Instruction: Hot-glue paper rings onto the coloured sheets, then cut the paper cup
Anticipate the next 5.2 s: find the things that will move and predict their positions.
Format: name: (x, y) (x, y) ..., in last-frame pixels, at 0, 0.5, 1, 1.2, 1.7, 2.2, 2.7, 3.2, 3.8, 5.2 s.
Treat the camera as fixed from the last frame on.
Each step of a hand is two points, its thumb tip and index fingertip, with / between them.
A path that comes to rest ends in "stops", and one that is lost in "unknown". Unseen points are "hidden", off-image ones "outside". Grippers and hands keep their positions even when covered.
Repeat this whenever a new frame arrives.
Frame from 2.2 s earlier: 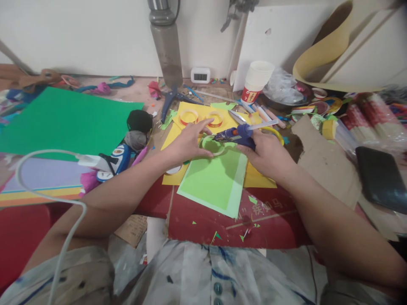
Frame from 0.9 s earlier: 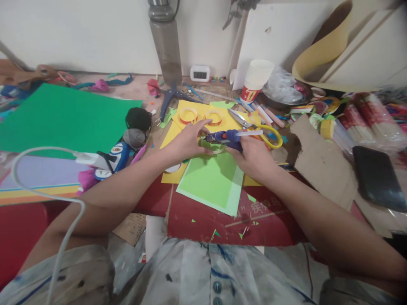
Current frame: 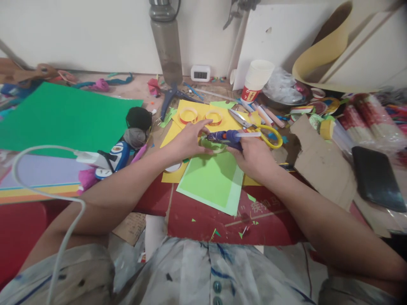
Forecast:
blue hot glue gun: (229, 137) (235, 135) (229, 137) (228, 136) (227, 137) (227, 135) (228, 135) (231, 133) (236, 133) (241, 128)
left hand: (213, 154)/(215, 122) (212, 154)/(215, 123) (213, 154)/(216, 122) (212, 154)/(215, 122) (210, 154)/(215, 123) (211, 154)/(214, 122) (210, 154)/(215, 123) (208, 155)/(214, 122) (207, 158)/(214, 124) (200, 165)/(197, 143)
right hand: (228, 147)/(228, 138) (236, 146)/(237, 137) (230, 147)/(229, 142) (226, 147)/(228, 145) (227, 149)/(227, 141) (228, 146)/(228, 141) (227, 148)/(227, 138) (229, 145)/(228, 134) (234, 144)/(235, 134) (240, 140)/(239, 129)

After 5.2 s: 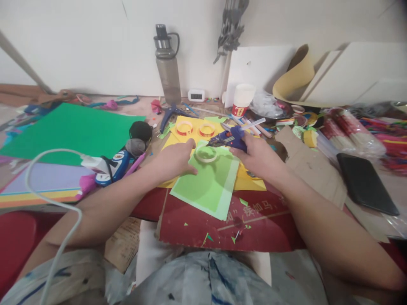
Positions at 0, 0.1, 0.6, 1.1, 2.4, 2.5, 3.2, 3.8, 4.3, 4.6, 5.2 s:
blue hot glue gun: (231, 137) (232, 137) (234, 138) (231, 137) (228, 139) (228, 139) (224, 140) (225, 139) (222, 142) (225, 140) (222, 142)
light green paper sheets: (207, 180) (206, 180) (203, 171) (200, 174) stops
left hand: (195, 173)/(193, 152) (194, 172)/(194, 151) (190, 161)/(195, 146) (214, 164)/(210, 141) (212, 160)/(204, 147) (212, 161)/(204, 146) (213, 161)/(204, 146) (212, 161)/(204, 146) (212, 161)/(204, 147) (211, 161)/(204, 145) (207, 157)/(201, 146)
right hand: (231, 148)/(230, 139) (231, 148)/(231, 141) (235, 149)/(236, 142) (234, 148)/(234, 137) (230, 149)/(231, 137) (229, 149)/(230, 139) (225, 151)/(226, 140) (226, 150)/(230, 135) (223, 151)/(222, 142) (226, 150)/(226, 138) (223, 152)/(223, 145)

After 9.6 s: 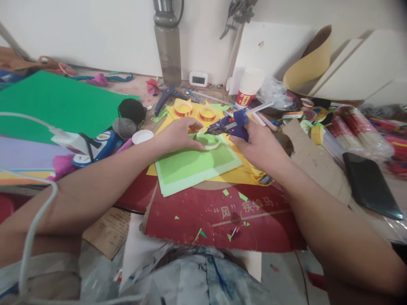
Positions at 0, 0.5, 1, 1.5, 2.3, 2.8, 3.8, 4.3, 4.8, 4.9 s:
left hand: (204, 147)/(201, 130) (201, 167)/(202, 127) (210, 146)/(207, 124) (213, 148)/(211, 133) stops
right hand: (231, 137)/(232, 127) (233, 139)/(233, 131) (237, 138)/(239, 127) (235, 140)/(233, 131) (233, 139)/(233, 127) (230, 142)/(230, 131) (232, 140)/(233, 131) (230, 141)/(231, 136) (230, 139)/(232, 133) (232, 138)/(233, 133)

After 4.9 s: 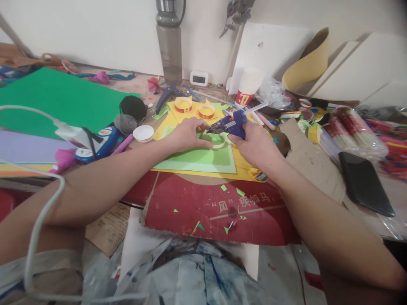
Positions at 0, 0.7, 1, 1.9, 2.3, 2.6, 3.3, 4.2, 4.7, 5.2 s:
light green paper sheets: (196, 152) (205, 153) (202, 147) (197, 148) stops
left hand: (212, 146)/(208, 132) (201, 163)/(208, 132) (198, 151)/(206, 129) (219, 148)/(212, 133) (217, 148)/(211, 135) (216, 147)/(210, 136) (215, 148)/(210, 135) (216, 148)/(210, 134) (216, 149)/(210, 134) (213, 148)/(211, 129)

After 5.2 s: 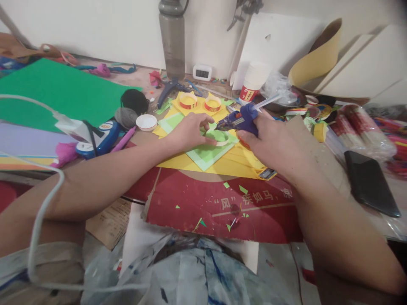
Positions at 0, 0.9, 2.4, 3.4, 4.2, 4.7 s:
blue hot glue gun: (242, 119) (241, 125) (237, 122) (244, 126) (240, 127) (234, 129)
light green paper sheets: (199, 143) (196, 140) (191, 139) (207, 146) stops
pale paper ring: (216, 137) (215, 141) (203, 145) (221, 148) stops
yellow paper sheet: (198, 112) (208, 115) (208, 115) (214, 118) stops
red and yellow paper ring: (187, 101) (203, 102) (203, 101) (206, 105) stops
red and yellow paper ring: (212, 105) (227, 111) (226, 109) (230, 110) stops
left hand: (215, 144)/(213, 125) (201, 162)/(210, 123) (197, 118)/(195, 116) (220, 156)/(216, 138) (219, 155)/(211, 140) (220, 156)/(209, 140)
right hand: (240, 131)/(241, 123) (242, 137)/(245, 137) (238, 134)/(239, 133) (242, 138)/(247, 133) (240, 139)/(242, 134) (235, 141)/(234, 134)

